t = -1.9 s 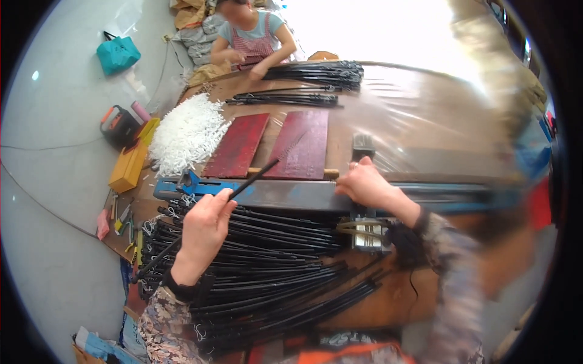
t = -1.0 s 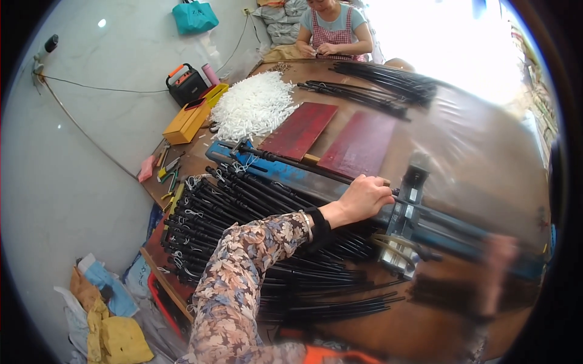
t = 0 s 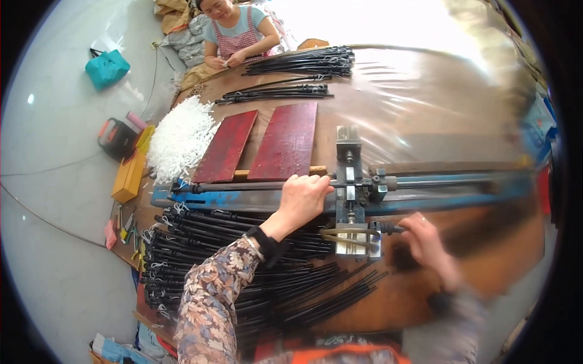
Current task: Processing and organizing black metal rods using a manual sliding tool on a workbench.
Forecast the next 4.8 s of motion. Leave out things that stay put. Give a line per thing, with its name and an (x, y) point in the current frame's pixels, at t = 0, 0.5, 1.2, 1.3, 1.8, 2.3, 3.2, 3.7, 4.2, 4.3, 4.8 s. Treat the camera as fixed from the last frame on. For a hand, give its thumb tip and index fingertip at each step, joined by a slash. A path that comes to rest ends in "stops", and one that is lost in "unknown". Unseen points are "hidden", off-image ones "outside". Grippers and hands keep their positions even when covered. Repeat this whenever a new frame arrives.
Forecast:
black metal rod: (264, 186) (248, 159) hidden hidden hidden hidden hidden hidden hidden hidden hidden
black metal rod: hidden hidden (260, 256) (281, 266) (309, 271) (369, 205) (326, 212) (189, 198) (179, 214) (186, 217) (254, 185)
long coil spring: hidden hidden hidden (430, 252) (437, 258) (483, 240) (454, 236) (372, 81) (300, 146) (320, 166) hidden
metal sliding carriage: (381, 184) (381, 184) (381, 184) (381, 184) (381, 184) (381, 184) (381, 184) (381, 184) (381, 184) (381, 184) (485, 192)
left hand: (328, 187)/(322, 190) (276, 169)/(271, 170) (305, 267)/(300, 261) (323, 273)/(320, 266) (348, 283)/(363, 269) (392, 220)/(410, 210) (349, 216)/(371, 208) (206, 193)/(206, 178) (204, 208)/(201, 196) (218, 207)/(214, 196) (335, 187)/(325, 187)
right hand: (406, 233)/(403, 225) (398, 250)/(398, 239) (388, 264)/(389, 260) (385, 275)/(387, 262) (388, 275)/(390, 259) (476, 218)/(487, 206) (414, 229)/(426, 208) (351, 182)/(348, 175) (341, 177)/(351, 179) (394, 171)/(395, 174) (474, 184)/(477, 187)

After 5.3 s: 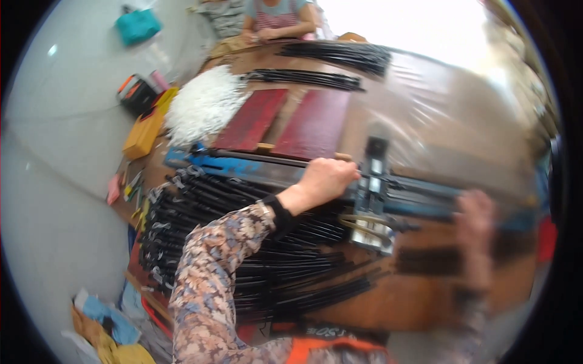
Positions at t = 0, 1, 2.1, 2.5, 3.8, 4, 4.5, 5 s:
black metal rod: (287, 161) (288, 134) hidden hidden hidden hidden hidden hidden
black metal rod: hidden hidden (292, 279) (317, 279) (377, 207) (390, 200) (353, 195) (277, 176)
long coil spring: hidden hidden (437, 272) (450, 282) (478, 268) (478, 262) (473, 256) (433, 205)
metal sliding carriage: (466, 200) (495, 206) stops
left hand: (355, 175)/(345, 175) (312, 147)/(313, 140) (352, 280)/(345, 276) (366, 287)/(361, 280) (396, 214)/(422, 209) (400, 219)/(425, 213) (371, 205)/(408, 199) (309, 174)/(322, 162)
right hand: (462, 214)/(464, 200) (399, 260)/(405, 241) (392, 275)/(395, 271) (399, 286)/(407, 272) (465, 249)/(483, 238) (477, 244)/(490, 233) (442, 250)/(456, 231) (446, 222)/(450, 210)

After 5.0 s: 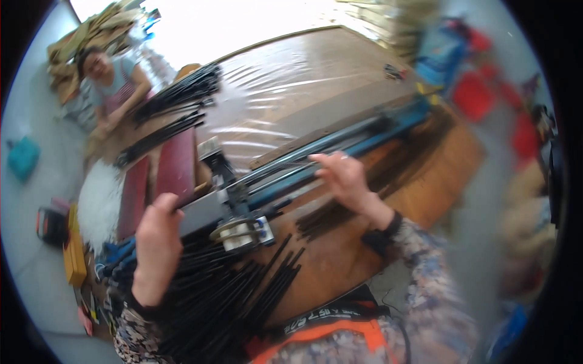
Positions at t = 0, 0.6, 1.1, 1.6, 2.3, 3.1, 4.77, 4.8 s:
black metal rod: (153, 227) (107, 283) (141, 255) (164, 226) (169, 224) (151, 163) stops
long coil spring: (287, 166) (136, 159) hidden hidden hidden hidden hidden hidden
metal sliding carriage: (384, 125) (384, 125) (384, 125) (377, 137) (393, 134) stops
black valve lever: (281, 205) (281, 205) (281, 205) (281, 205) (293, 210) (286, 218) stops
left hand: (174, 212)/(174, 198) (96, 270)/(90, 257) (152, 242)/(149, 229) (221, 203)/(211, 209) (217, 202)/(207, 209) (256, 272)/(254, 273) (319, 271)/(312, 276) (321, 269)/(314, 275)
right hand: (321, 168)/(314, 156) (195, 184)/(199, 181) (326, 144)/(325, 143) (362, 138)/(364, 136) (318, 210)/(308, 196) (357, 252)/(351, 252) (350, 257)/(338, 252) (351, 259)/(338, 253)

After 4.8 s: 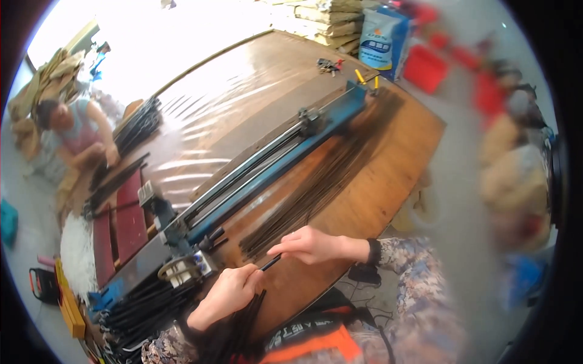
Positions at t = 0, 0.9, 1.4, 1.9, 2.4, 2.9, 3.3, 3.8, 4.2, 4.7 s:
black metal rod: (210, 300) (178, 235) (168, 250) (154, 263) (108, 276) (119, 293) (127, 306) (149, 246) (149, 249) (149, 253)
long coil spring: (332, 211) (319, 186) (301, 207) (262, 224) (116, 166) (115, 194) hidden hidden hidden hidden
metal sliding carriage: (310, 121) (310, 121) (310, 121) (310, 121) (310, 121) (310, 121) (310, 121) (303, 138) (275, 158) (307, 137)
left hand: (259, 274)/(257, 280) (225, 237)/(225, 232) (188, 253)/(201, 228) (176, 262)/(188, 242) (90, 286)/(85, 279) unknown
right hand: (288, 260)/(272, 257) (305, 180)/(306, 169) (262, 214)/(254, 191) (220, 240)/(209, 227) (158, 220)/(158, 214) (163, 227)/(165, 221) (218, 176)/(218, 179) (295, 140)/(296, 139) (275, 161)/(265, 151) (235, 232)/(222, 226)

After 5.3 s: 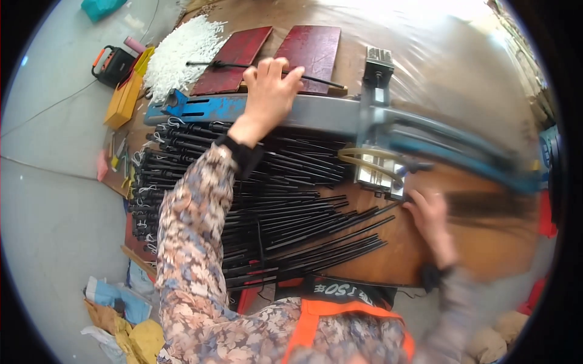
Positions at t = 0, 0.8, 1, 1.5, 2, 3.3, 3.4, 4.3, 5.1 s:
black metal rod: (266, 71) (268, 31) (268, 31) (268, 31) (268, 31) (268, 31) (268, 31) hidden hidden
black metal rod: hidden (220, 194) (265, 201) (307, 187) (417, 139) (423, 193) (387, 324) (348, 141) (395, 152)
long coil spring: hidden hidden (455, 228) (474, 225) hidden (523, 77) (527, 91) hidden hidden
metal sliding carriage: (506, 170) (506, 170) (506, 170) (506, 170) (506, 170) (506, 170) (506, 170) (535, 196) hidden
left hand: (304, 84)/(299, 78) (328, 205)/(315, 201) (385, 226)/(375, 220) (413, 225)/(423, 213) (448, 180)/(471, 167) (425, 154)/(446, 109) (391, 250)/(419, 195) (454, 163)/(447, 155) (447, 159)/(434, 159)
right hand: (407, 207)/(412, 192) (402, 213)/(402, 209) (404, 229)/(406, 224) (425, 225)/(439, 208) (471, 202)/(484, 188) (469, 154)/(467, 150) (473, 165)/(470, 162) (529, 188)/(530, 190) (505, 230)/(512, 218)

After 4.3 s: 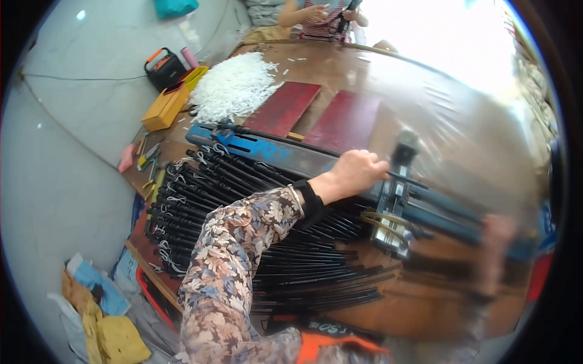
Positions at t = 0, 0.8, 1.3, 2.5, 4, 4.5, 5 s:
black metal rod: (305, 147) (318, 154) (322, 159) hidden hidden (310, 72) (310, 72)
black metal rod: hidden hidden hidden (276, 295) (354, 233) (224, 161) (203, 183)
long coil spring: hidden hidden hidden hidden (462, 294) (432, 122) (367, 103)
metal sliding carriage: (494, 229) (516, 259) stops
black valve lever: (424, 234) (424, 234) (425, 230) hidden hidden (424, 268) (424, 268)
left hand: (384, 178)/(377, 171) (380, 175)/(369, 174) (376, 176)/(368, 176) (366, 296)/(367, 289) (374, 238)/(411, 240) (248, 162)/(249, 151) (230, 175)/(230, 164)
right hand: (487, 223)/(489, 224) (446, 248)/(452, 235) (427, 239)/(429, 231) (410, 283)/(408, 275) (437, 266)/(456, 248) (397, 184)/(396, 180) (381, 186)/(387, 188)

